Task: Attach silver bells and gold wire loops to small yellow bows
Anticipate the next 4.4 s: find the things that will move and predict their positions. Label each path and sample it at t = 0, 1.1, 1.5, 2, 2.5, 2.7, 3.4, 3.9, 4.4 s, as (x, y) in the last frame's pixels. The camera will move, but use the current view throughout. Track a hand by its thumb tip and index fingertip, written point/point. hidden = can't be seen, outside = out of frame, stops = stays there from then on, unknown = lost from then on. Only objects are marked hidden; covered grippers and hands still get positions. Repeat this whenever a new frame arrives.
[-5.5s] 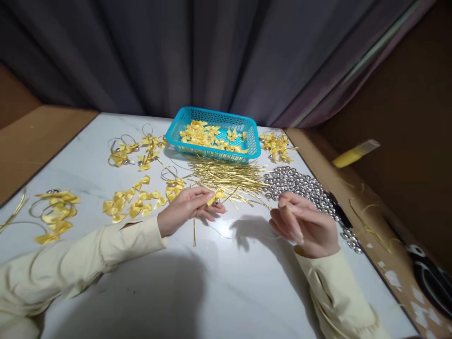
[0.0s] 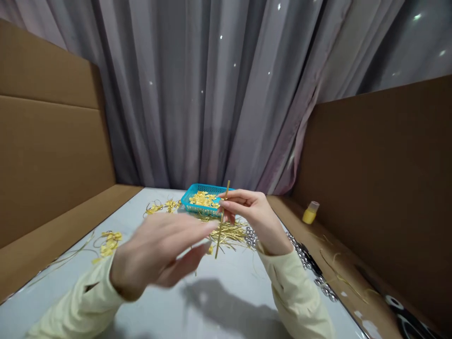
gold wire twist tie: (222, 218) (202, 217) (203, 213) (203, 216) (199, 227) (201, 228) stops
right hand: (221, 202)/(216, 200) (206, 214)/(199, 209) (208, 212)/(203, 205) (208, 215)/(201, 208) (199, 230)/(200, 231) (202, 230)/(204, 235) (199, 232)/(202, 237) (201, 229)/(203, 234) (201, 233)/(200, 235)

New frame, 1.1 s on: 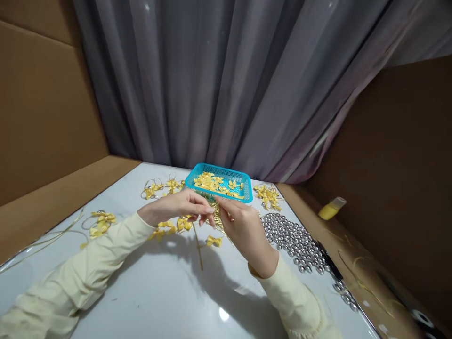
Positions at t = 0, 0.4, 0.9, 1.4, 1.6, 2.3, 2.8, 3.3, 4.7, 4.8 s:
gold wire twist tie: (215, 209) (217, 204) (217, 209) (212, 224) (215, 226) (216, 229) (216, 226) (215, 229) (214, 234) (214, 234)
left hand: (214, 211)/(211, 223) (214, 208)/(216, 207) (217, 213)/(208, 226) (212, 226)/(206, 235) (212, 225)/(215, 226) (214, 228)/(214, 231) (212, 225)/(210, 234) (211, 228)/(209, 236) (213, 235)/(211, 244) (212, 235)/(211, 245)
right hand: (221, 206)/(211, 198) (224, 204)/(217, 193) (223, 208)/(214, 196) (213, 229)/(213, 229) (218, 229)/(219, 235) (215, 234)/(218, 239) (216, 228)/(218, 233) (216, 233)/(214, 235) (215, 236)/(216, 243) (215, 235)/(217, 243)

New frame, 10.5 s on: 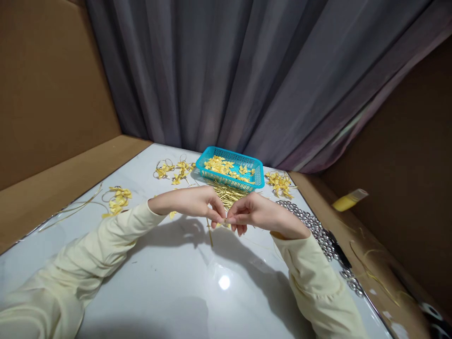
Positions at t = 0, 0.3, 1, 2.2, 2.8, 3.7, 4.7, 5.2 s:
yellow bow with silver bell and gold loop: (225, 225) (225, 225) (225, 225) (225, 225) (232, 216) (232, 223) (243, 221) (241, 222)
gold wire twist tie: (225, 220) (225, 220) (224, 216) (241, 222) (236, 221) (240, 220) (248, 226) (245, 227)
left hand: (222, 222)/(225, 230) (223, 222)/(223, 230) (230, 210)/(230, 217) (224, 219)/(222, 215) (225, 214)/(222, 220) (242, 216)/(232, 231) (254, 230)/(241, 238) (242, 234)/(237, 228)
right hand: (228, 222)/(230, 228) (227, 222)/(228, 227) (239, 214)/(234, 207) (247, 222)/(243, 229) (236, 227)/(236, 230) (241, 223)/(241, 229) (249, 226)/(246, 231) (248, 228)/(246, 232)

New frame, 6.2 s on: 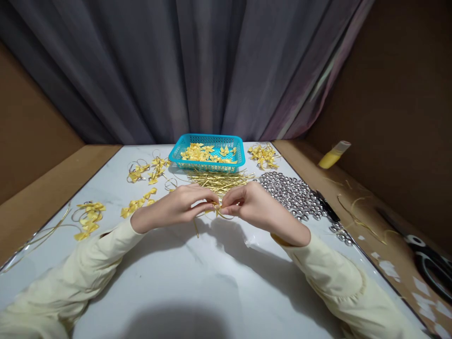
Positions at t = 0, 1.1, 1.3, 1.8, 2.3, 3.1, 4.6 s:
yellow bow with silver bell and gold loop: (215, 207) (218, 203) (213, 215) (208, 225) (207, 224) (208, 226) (207, 222)
left hand: (214, 206)/(218, 207) (216, 205)/(218, 199) (216, 206)/(211, 217) (212, 215)/(210, 231) (214, 209)/(205, 220) (216, 216)/(209, 237) (212, 219)/(208, 233)
right hand: (222, 211)/(221, 216) (224, 206)/(226, 211) (223, 217)/(221, 220) (218, 225)/(214, 228) (219, 225)/(215, 228) (218, 224)/(216, 227) (217, 220)/(216, 224)

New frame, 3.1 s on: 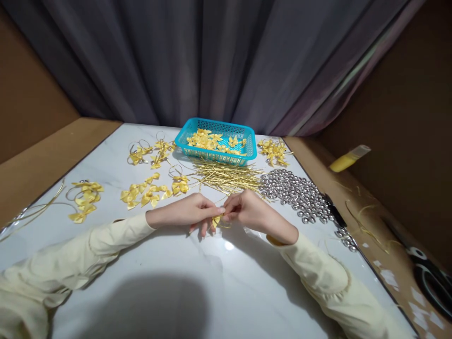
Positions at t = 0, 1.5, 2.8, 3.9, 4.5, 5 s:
yellow bow with silver bell and gold loop: (216, 220) (216, 217) (219, 221) (220, 218) (219, 219) (217, 202)
left hand: (227, 211)/(216, 232) (222, 214)/(216, 228) (229, 215)/(218, 229) (224, 216)/(219, 230) (221, 217)/(218, 230) (218, 200)/(214, 215)
right hand: (226, 219)/(223, 222) (226, 215)/(225, 219) (227, 216)/(227, 220) (229, 216)/(226, 220) (227, 216)/(225, 220) (230, 202)/(224, 202)

